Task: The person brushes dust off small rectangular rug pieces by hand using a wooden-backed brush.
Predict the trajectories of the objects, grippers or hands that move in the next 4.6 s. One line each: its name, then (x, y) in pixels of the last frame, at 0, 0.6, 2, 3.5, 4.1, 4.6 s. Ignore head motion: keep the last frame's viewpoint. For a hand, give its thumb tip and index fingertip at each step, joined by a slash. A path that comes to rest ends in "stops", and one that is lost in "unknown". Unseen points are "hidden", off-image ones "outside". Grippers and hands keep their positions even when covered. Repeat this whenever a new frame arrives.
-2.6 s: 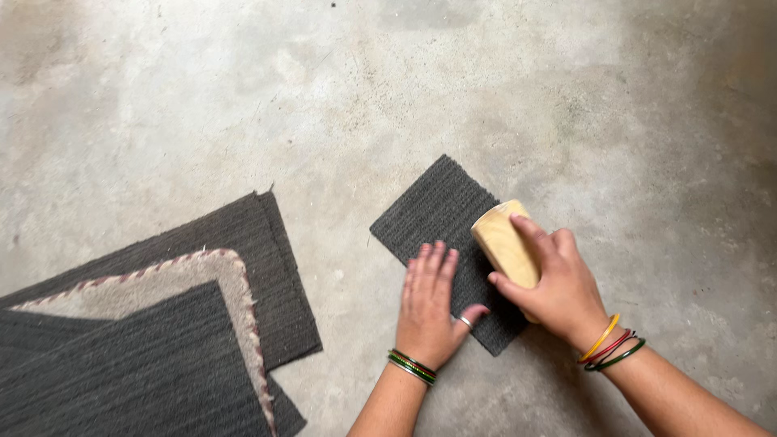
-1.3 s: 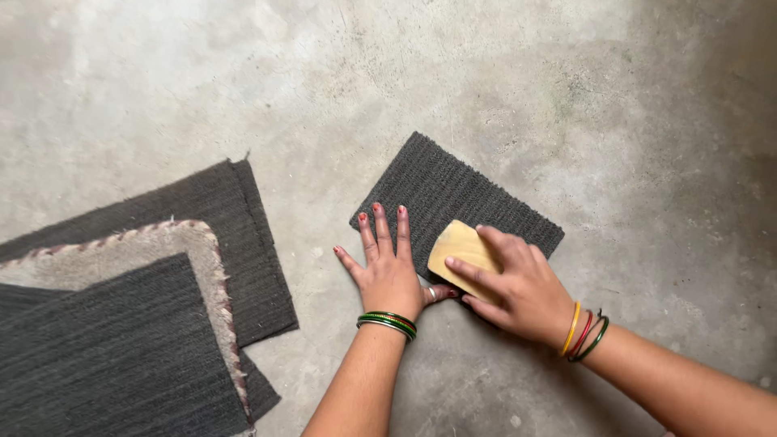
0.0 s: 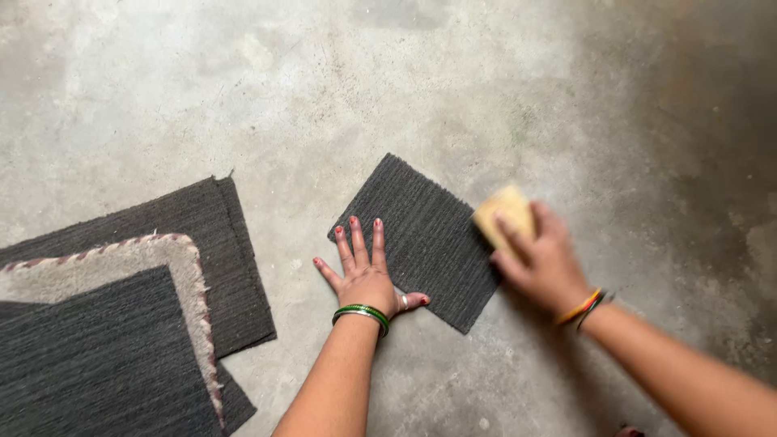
wooden-backed brush: (509, 226) (498, 217) (438, 269) (443, 226) (414, 314) (436, 251)
left hand: (428, 303)/(373, 223) (434, 295)/(373, 218) (428, 296)/(369, 214) (377, 249)/(404, 188) stops
right hand: (497, 257)/(499, 218) (490, 252)/(484, 212) (445, 292)/(428, 256) (444, 257)/(441, 216) (429, 332)/(403, 295) (441, 288)/(426, 246)

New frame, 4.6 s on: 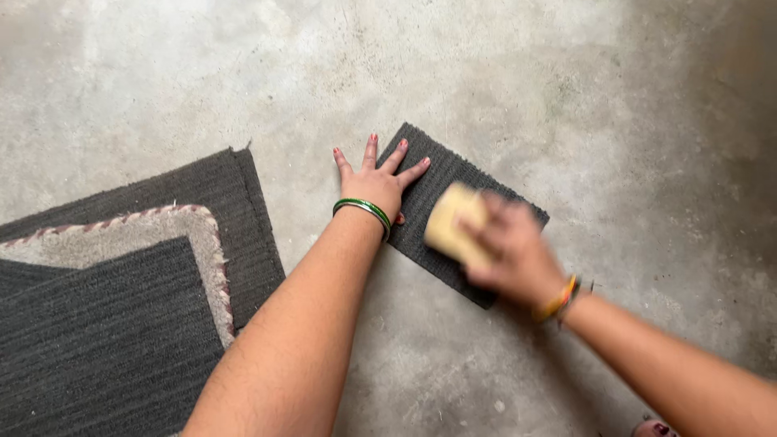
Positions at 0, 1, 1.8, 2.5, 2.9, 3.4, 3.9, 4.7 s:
wooden-backed brush: (464, 228) (584, 152) (602, 159) (468, 182) (470, 183) (461, 191) (466, 212) (521, 213)
left hand: (398, 227)/(427, 163) (392, 227)/(426, 163) (396, 200)/(429, 154) (394, 228)/(427, 154) (397, 189)/(428, 154) (394, 210)/(425, 155) (397, 210)/(429, 152) (394, 238)/(431, 165)
right hand: (467, 268)/(454, 222) (564, 164)/(573, 148) (561, 192)/(582, 150) (466, 236)/(459, 190) (474, 216)/(467, 173) (466, 226)/(453, 184) (472, 251)/(463, 208) (518, 250)/(514, 202)

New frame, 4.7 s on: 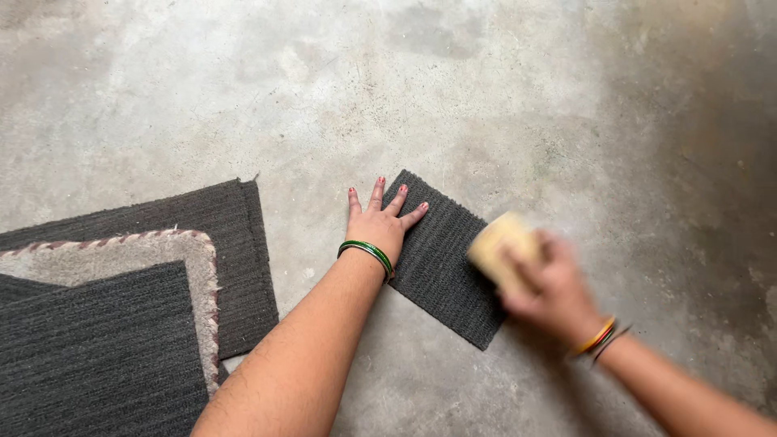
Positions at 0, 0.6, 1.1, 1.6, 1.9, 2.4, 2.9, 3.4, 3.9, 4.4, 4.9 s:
wooden-backed brush: (509, 256) (452, 312) (522, 230) (524, 206) (426, 321) (428, 306) (433, 309) (468, 276) (471, 275) (515, 205) (519, 242)
small dark gray rug piece: (446, 256) (441, 250) (447, 254) (447, 250) (449, 248) (449, 244) (448, 247) (455, 236) (452, 232) (452, 235) (443, 253)
left hand: (388, 272)/(427, 206) (387, 269)/(426, 203) (387, 273)/(422, 197) (390, 271)/(416, 192) (390, 274)/(420, 192) (391, 270)/(421, 188) (391, 271)/(420, 190) (405, 272)/(420, 190) (404, 271)/(419, 189) (402, 275)/(417, 191) (452, 327)/(456, 264)
right hand: (505, 290)/(502, 245) (465, 355)/(446, 312) (513, 262)/(514, 220) (505, 242)/(505, 202) (441, 351)/(416, 311) (443, 344)/(418, 307) (451, 334)/(432, 293) (477, 312)/(463, 272) (480, 316)/(463, 276) (513, 245)/(502, 202) (501, 264)/(513, 216)

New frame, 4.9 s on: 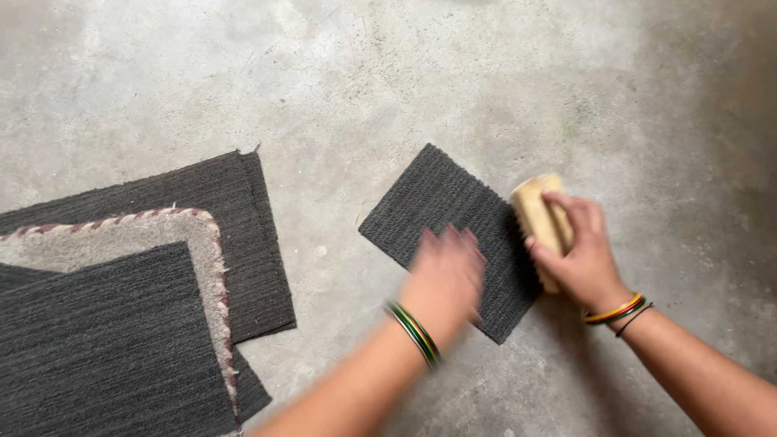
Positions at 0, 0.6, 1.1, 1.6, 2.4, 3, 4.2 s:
wooden-backed brush: (545, 228) (500, 150) (494, 206) (466, 233) (495, 330) (486, 203) (482, 213)
small dark gray rug piece: (461, 239) (474, 242) (509, 228) (474, 255) (421, 267) (444, 235) (443, 242)
left hand: (471, 317)/(476, 251) (543, 391)/(537, 314) (539, 393)/(539, 310) (506, 365)/(512, 324) (413, 282)/(424, 229) (406, 290)/(439, 179) (403, 285)/(436, 181)
right hand: (525, 252)/(540, 200) (491, 183)/(490, 137) (495, 254)/(473, 213) (465, 273)/(451, 226) (486, 320)/(491, 277) (483, 238)/(468, 188) (470, 247)/(470, 202)

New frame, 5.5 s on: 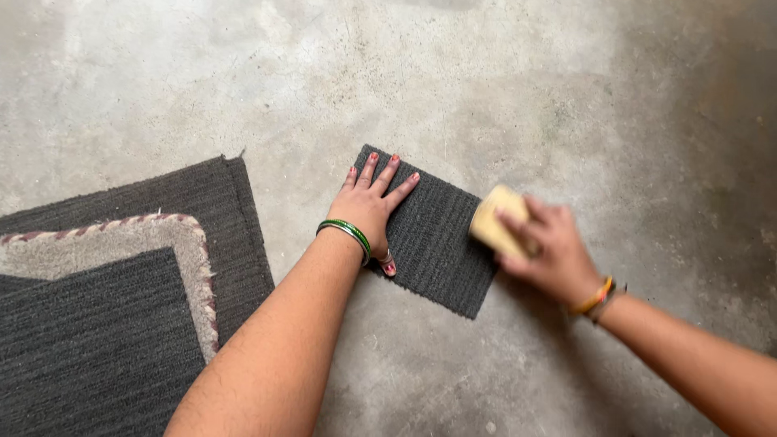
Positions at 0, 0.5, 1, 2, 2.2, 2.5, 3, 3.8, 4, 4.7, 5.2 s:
wooden-backed brush: (507, 225) (528, 226) (515, 249) (467, 278) (469, 263) (428, 328) (432, 297) (461, 208) (421, 356) (487, 199) (476, 200)
left hand: (387, 280)/(418, 177) (384, 279)/(418, 174) (385, 274)/(418, 169) (384, 278)/(417, 171) (385, 278)/(419, 172) (363, 267)/(421, 180) stops
right hand: (499, 262)/(499, 215) (517, 261)/(520, 216) (508, 291)/(506, 245) (464, 315)/(453, 272) (468, 300)/(453, 255) (438, 364)/(413, 320) (441, 323)/(426, 278) (451, 237)/(450, 191) (432, 381)/(404, 335) (469, 248)/(468, 200) (464, 232)/(466, 184)

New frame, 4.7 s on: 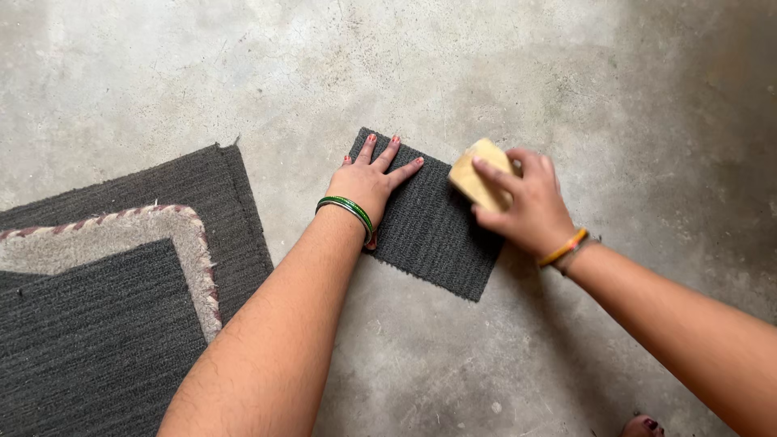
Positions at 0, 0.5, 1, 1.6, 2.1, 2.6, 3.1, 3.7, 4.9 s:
wooden-backed brush: (487, 178) (475, 180) (484, 188) (466, 286) (480, 313) (500, 315) (497, 320) (509, 232) (461, 177)
left hand: (365, 245)/(425, 160) (362, 249)/(425, 164) (377, 258)/(421, 153) (377, 261)/(420, 155) (377, 262)/(420, 154) (377, 259)/(421, 153) (378, 259)/(420, 153) (376, 261)/(420, 155) (382, 249)/(401, 138)
right hand: (470, 230)/(467, 180) (464, 213)/(465, 164) (475, 228)/(473, 180) (469, 326)/(449, 278) (484, 341)/(463, 293) (502, 345)/(479, 299) (500, 362)/(476, 314) (502, 271)/(498, 221) (456, 208)/(456, 168)

